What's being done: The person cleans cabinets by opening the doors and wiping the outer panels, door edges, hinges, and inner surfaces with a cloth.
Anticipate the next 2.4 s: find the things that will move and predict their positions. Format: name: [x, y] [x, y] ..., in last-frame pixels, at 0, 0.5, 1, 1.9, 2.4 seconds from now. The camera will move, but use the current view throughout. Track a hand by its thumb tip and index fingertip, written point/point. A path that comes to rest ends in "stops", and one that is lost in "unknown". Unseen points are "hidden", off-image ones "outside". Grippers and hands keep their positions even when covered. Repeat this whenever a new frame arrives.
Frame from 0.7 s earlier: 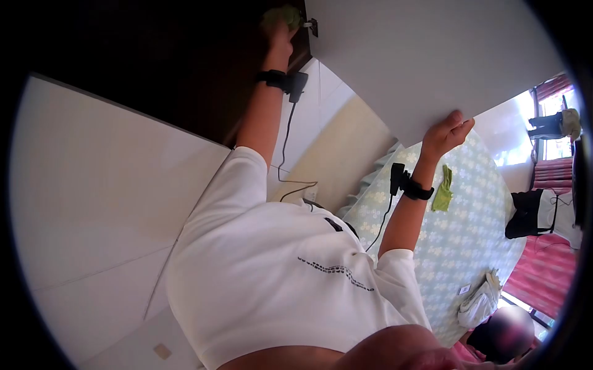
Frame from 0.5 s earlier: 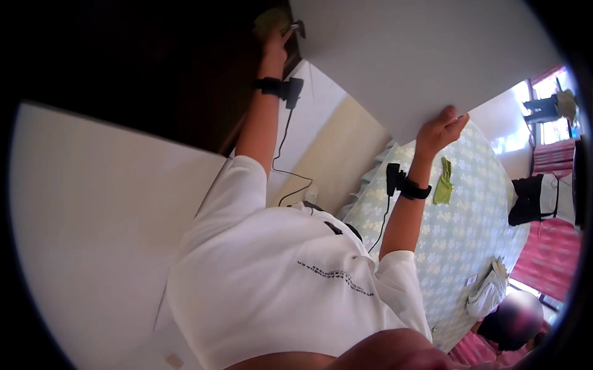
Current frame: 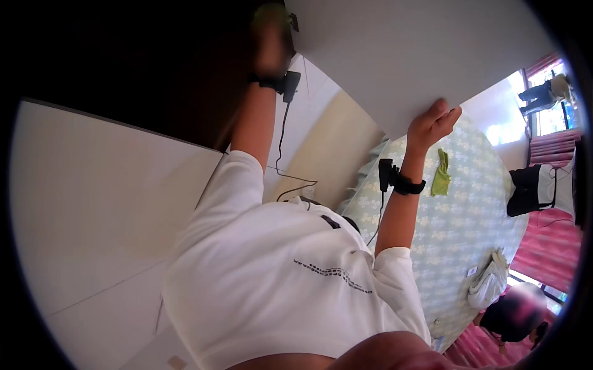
green cleaning cloth: [271, 17] [306, 44] [290, 33] [292, 38] [394, 101]
left hand: [283, 24]/[286, 17] [295, 52]/[294, 44] [304, 46]/[295, 36] [297, 43]/[288, 36] [386, 116]/[384, 101]
right hand: [443, 99]/[442, 99] [442, 97]/[442, 98] [441, 98]/[441, 99] [457, 109]/[457, 101] [451, 107]/[446, 104]

